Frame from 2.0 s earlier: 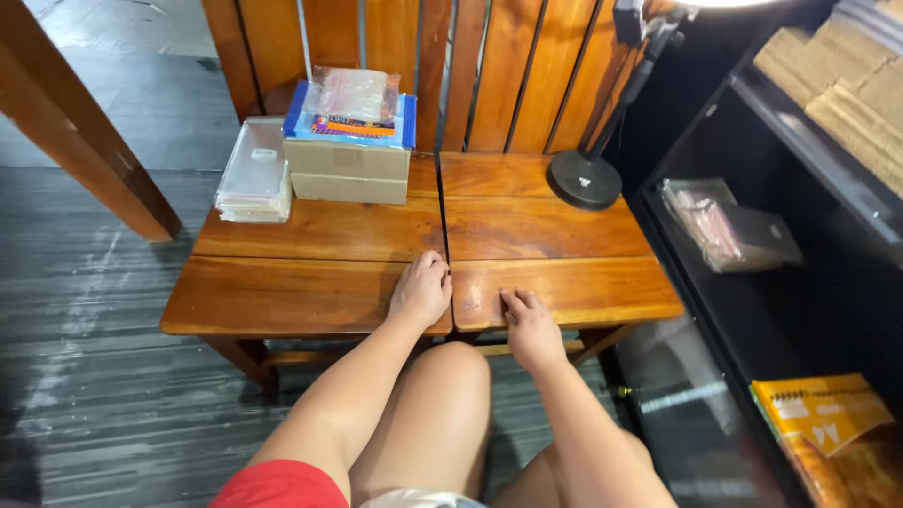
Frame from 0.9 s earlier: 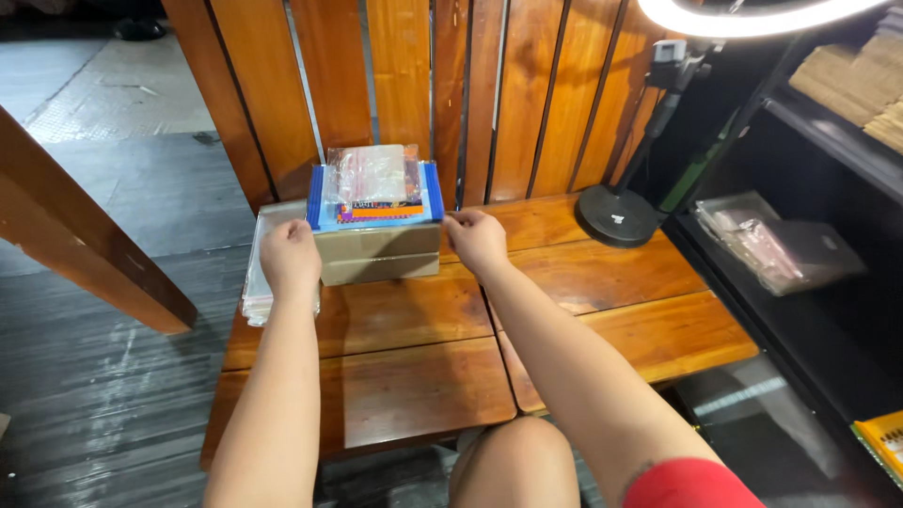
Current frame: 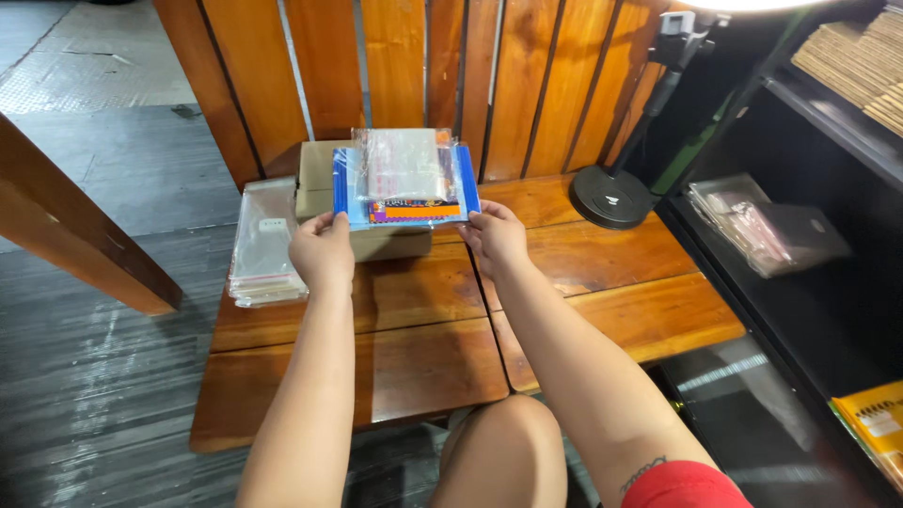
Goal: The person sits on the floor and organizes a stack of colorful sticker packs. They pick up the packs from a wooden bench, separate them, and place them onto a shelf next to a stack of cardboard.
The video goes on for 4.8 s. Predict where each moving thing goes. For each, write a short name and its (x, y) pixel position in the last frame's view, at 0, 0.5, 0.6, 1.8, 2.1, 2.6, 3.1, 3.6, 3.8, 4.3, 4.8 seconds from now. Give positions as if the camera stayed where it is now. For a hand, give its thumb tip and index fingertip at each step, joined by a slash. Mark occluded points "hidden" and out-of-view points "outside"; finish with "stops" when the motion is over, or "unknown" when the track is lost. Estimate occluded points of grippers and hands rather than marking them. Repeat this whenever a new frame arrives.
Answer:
clear plastic pack of sleeves: (404, 164) (555, 228) (584, 246) (618, 282) (616, 282) (613, 279) (618, 279) (616, 278) (636, 275) outside outside
orange-edged ghost pack: (420, 209) (572, 274) (599, 289) (639, 322) stops
blue plastic pack: (350, 190) (508, 247) (540, 260) (589, 290) (698, 316) stops
left hand: (343, 217)/(337, 218) (491, 265)/(476, 262) (514, 275)/(504, 271) (551, 315)/(541, 304) (558, 301)/(549, 293) (584, 293)/(570, 290) (592, 293)/(576, 285) (594, 293)/(577, 285) (616, 295)/(598, 285) outside outside
right hand: (472, 211)/(475, 204) (609, 282)/(614, 274) (635, 298)/(638, 291) (658, 341)/(673, 333) (659, 320)/(664, 312) (628, 308)/(639, 309) (624, 303)/(631, 308) (636, 302)/(643, 300) (661, 306)/(674, 298) outside outside

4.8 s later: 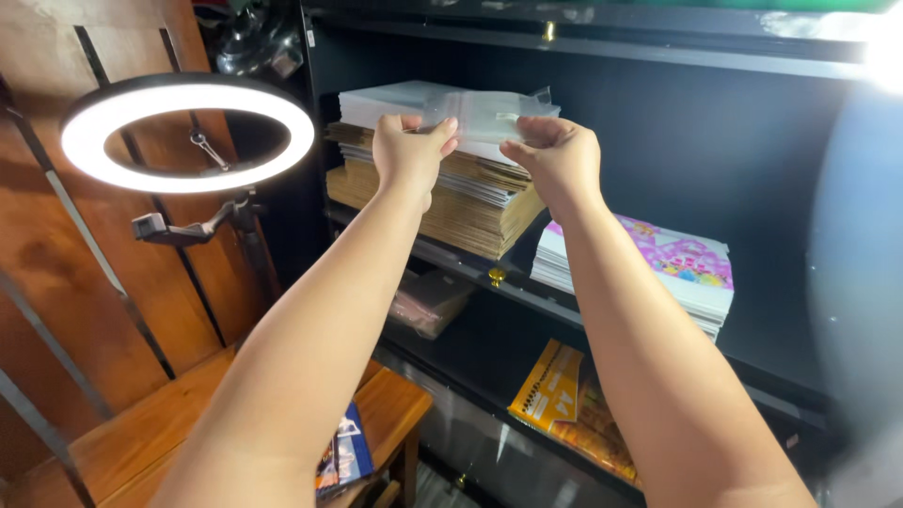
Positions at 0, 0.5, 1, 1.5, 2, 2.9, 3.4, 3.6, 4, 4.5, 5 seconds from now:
orange-edged ghost pack: (287, 474) (287, 474) (287, 474) (287, 474) (287, 474) (293, 443) (292, 440) (293, 440) (298, 441) (309, 440) (314, 441)
left hand: (450, 120)/(422, 119) (445, 125)/(419, 111) (459, 153)/(464, 108) (418, 199)/(419, 138) (263, 425)/(251, 405) (284, 504)/(270, 486) (285, 502)/(262, 475) (284, 500)/(261, 475) (284, 501)/(264, 476) (289, 495)/(281, 476) (298, 502)/(299, 483)
right hand: (501, 143)/(517, 125) (506, 121)/(519, 115) (497, 126)/(501, 113) (477, 160)/(504, 121) (363, 381)/(364, 370) (325, 477)/(338, 461) (321, 476)/(336, 465) (326, 473)/(337, 463) (332, 468)/(341, 462) (347, 463)/(356, 455) (348, 464)/(355, 457)

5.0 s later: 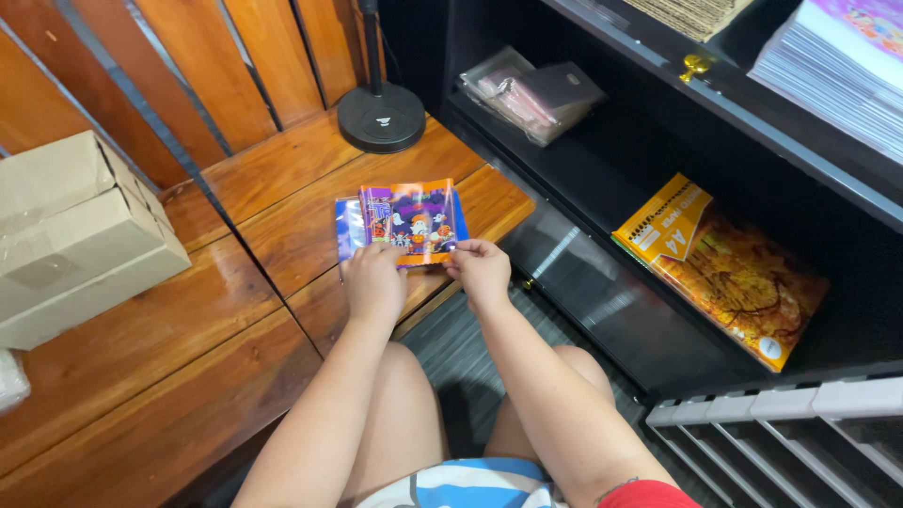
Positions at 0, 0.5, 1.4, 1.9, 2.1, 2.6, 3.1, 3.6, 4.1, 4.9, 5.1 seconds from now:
orange-edged ghost pack: (423, 223) (418, 227) (443, 207) (789, 75) outside outside outside outside outside stops
purple Trick or Treat pack: (375, 214) (375, 214) (375, 214) (375, 214) (375, 214) (375, 214) (375, 214) (375, 214) (375, 214) (404, 227) (408, 227)
left hand: (404, 271)/(405, 256) (403, 271)/(394, 246) (396, 202)/(376, 192) (695, 86)/(692, 63) (826, 39)/outside (866, 37)/(871, 21) (850, 48)/(849, 49) (852, 30)/(860, 21) (541, 111)/(547, 104) (383, 266)/(381, 250) (383, 261)/(380, 246)
right hand: (452, 250)/(458, 246) (452, 255)/(451, 241) (474, 246)/(501, 218) (876, 143)/(878, 128) outside outside outside outside (717, 77)/(721, 69) (435, 257)/(447, 239) (447, 255)/(448, 243)

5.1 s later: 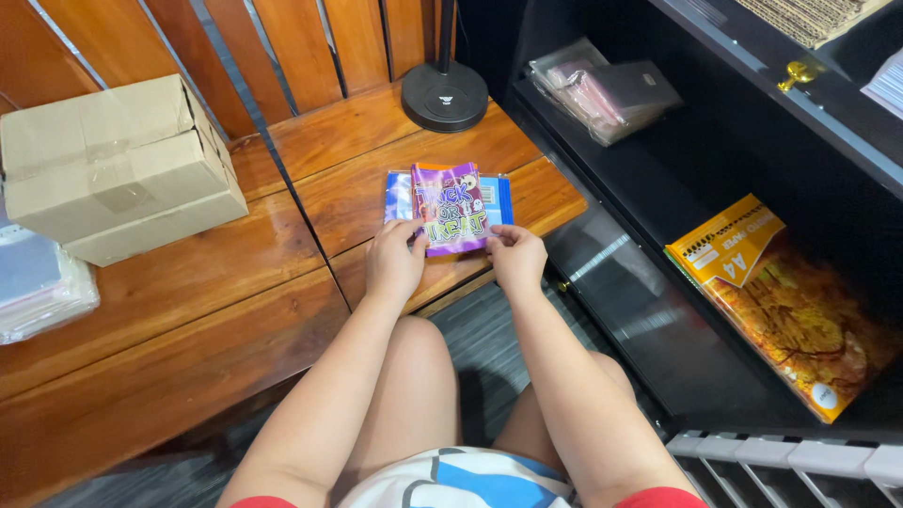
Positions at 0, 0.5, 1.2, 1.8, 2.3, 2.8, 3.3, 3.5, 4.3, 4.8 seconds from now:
purple Trick or Treat pack: (453, 210) (460, 222) (460, 216) (498, 189) (719, 140) outside outside outside stops
left hand: (425, 238)/(424, 223) (432, 233)/(418, 209) (423, 233)/(408, 211) (448, 213)/(440, 191) (638, 161)/(646, 142) outside outside outside outside outside
right hand: (488, 242)/(491, 230) (516, 223)/(525, 208) (481, 263)/(504, 242) (542, 233)/(555, 213) (766, 220)/(805, 198) outside outside outside outside outside

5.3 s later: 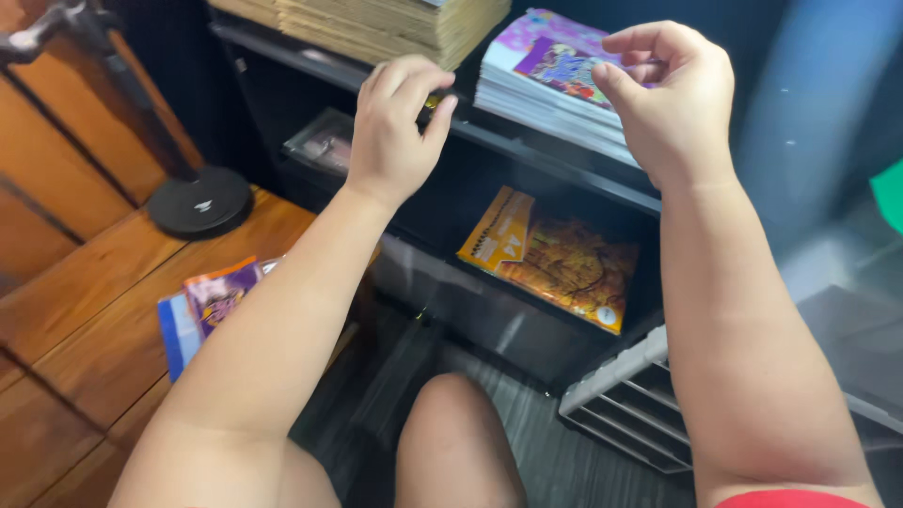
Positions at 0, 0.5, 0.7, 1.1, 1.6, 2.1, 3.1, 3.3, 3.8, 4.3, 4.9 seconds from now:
purple and orange mummy pack: (222, 294) (222, 294) (222, 294) (231, 307) (232, 296) (241, 298) (230, 301) (230, 298) (239, 296) (240, 306) (277, 223)
left hand: (446, 97)/(450, 82) (190, 295)/(186, 290) (173, 349)/(168, 341) (192, 304)/(172, 284) (223, 285)/(213, 262) (210, 314)/(192, 304) (208, 339)/(207, 326) (194, 337)/(199, 322) (194, 337)/(183, 328) (196, 347)/(188, 335) (223, 266)/(209, 251)
right hand: (598, 64)/(606, 51) (357, 228)/(353, 215) (309, 293)/(307, 281) (260, 338)/(263, 306) (194, 366)/(217, 342) (274, 334)/(273, 309) (290, 308)/(282, 299) (292, 303)/(286, 293) (300, 301)/(310, 282) (299, 310)/(306, 294) (346, 255)/(353, 230)

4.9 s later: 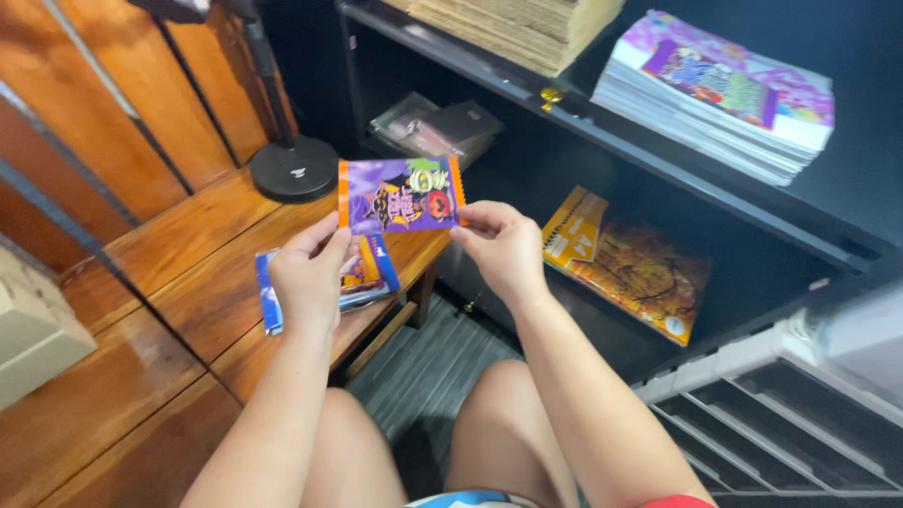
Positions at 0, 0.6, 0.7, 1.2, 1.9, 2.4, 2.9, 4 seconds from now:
purple and orange mummy pack: (401, 195) (708, 26) (735, 21) (753, 60) (734, 81) (737, 80) (713, 88) hidden
orange witch pack: (358, 265) (358, 265) (358, 265) (358, 265) (358, 265) (358, 265) (358, 265) (329, 267)
left hand: (348, 228)/(335, 213) (619, 54)/(612, 18) (650, 39)/(642, 7) (674, 66)/(675, 50) (663, 75)/(664, 76) (664, 65)/(664, 29) (393, 183)/(392, 166) (301, 309)/(302, 294)
right hand: (453, 232)/(462, 209) (733, 101)/(754, 88) (755, 96)/(774, 83) (770, 111)/(783, 106) (765, 120)/(764, 121) (774, 113)/(780, 104) (578, 119)/(576, 113) (372, 290)/(376, 272)

